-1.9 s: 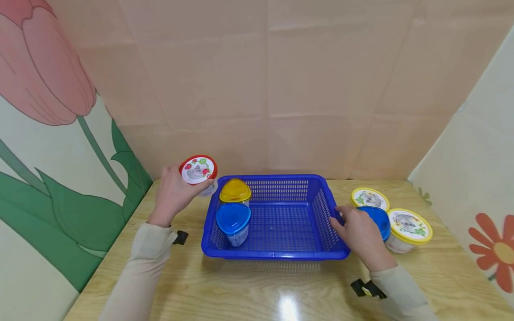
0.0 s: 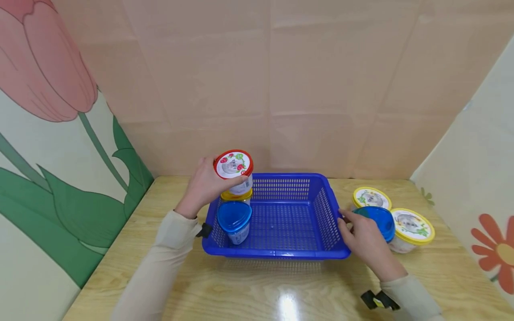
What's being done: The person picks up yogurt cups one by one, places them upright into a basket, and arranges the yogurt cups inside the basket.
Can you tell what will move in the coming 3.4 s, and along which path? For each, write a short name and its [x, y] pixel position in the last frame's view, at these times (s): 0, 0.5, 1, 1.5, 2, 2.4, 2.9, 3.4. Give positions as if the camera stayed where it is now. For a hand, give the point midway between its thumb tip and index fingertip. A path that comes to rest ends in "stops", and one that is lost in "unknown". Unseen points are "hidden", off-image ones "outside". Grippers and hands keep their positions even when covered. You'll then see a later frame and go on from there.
yogurt cup with round red lid: [234, 170] [243, 170] [250, 174] [253, 177] [259, 177] [263, 176] [267, 178] [268, 185]
left hand: [242, 167] [250, 168] [256, 172] [260, 172] [266, 172] [270, 170] [276, 172] [277, 181]

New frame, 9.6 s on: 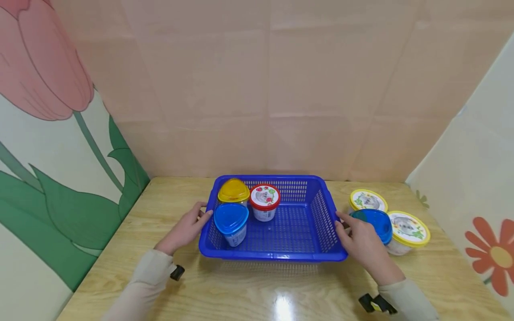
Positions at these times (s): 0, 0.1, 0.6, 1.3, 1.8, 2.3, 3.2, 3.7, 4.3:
right hand: [345, 218] [345, 218] [345, 218] [358, 214] [369, 214] [379, 221] [384, 226] stops

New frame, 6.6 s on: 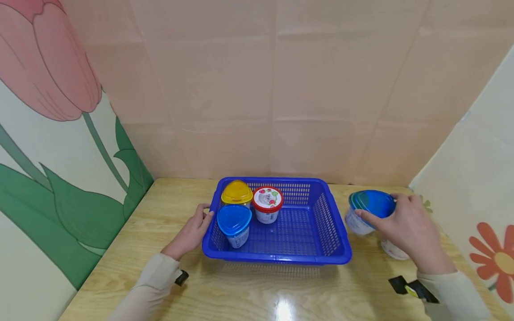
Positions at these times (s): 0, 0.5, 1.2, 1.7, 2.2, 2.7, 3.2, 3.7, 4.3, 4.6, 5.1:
yogurt cup with triangular blue lid: [369, 211] [368, 206] [363, 197] [351, 194] [341, 194] [333, 195] [321, 200] [311, 204] [298, 211] [291, 213] [281, 217]
right hand: [387, 206] [387, 198] [380, 189] [369, 186] [358, 187] [349, 189] [335, 193] [325, 199] [311, 204] [305, 206] [294, 210]

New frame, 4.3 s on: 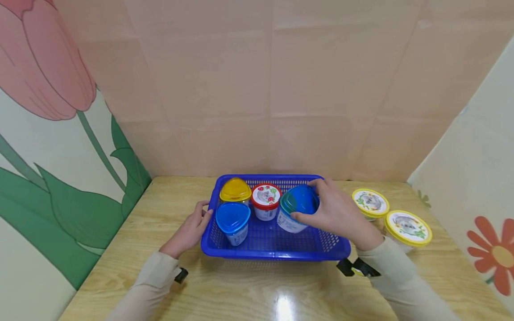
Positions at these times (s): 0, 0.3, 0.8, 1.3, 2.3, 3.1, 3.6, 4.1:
yogurt cup with triangular blue lid: [296, 208] [290, 210] [280, 214] [275, 215] [270, 221] stops
right hand: [310, 201] [304, 203] [293, 207] [286, 208] [280, 214] [275, 215] [275, 215] [282, 212]

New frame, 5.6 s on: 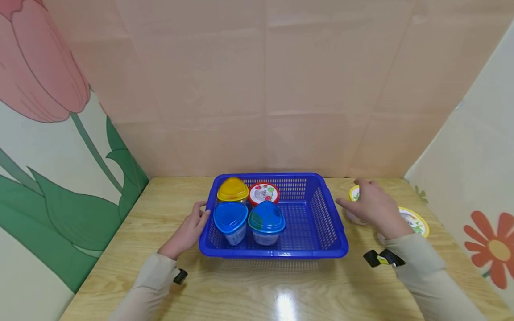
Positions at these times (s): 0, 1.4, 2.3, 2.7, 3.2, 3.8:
right hand: [355, 191] [377, 206] stops

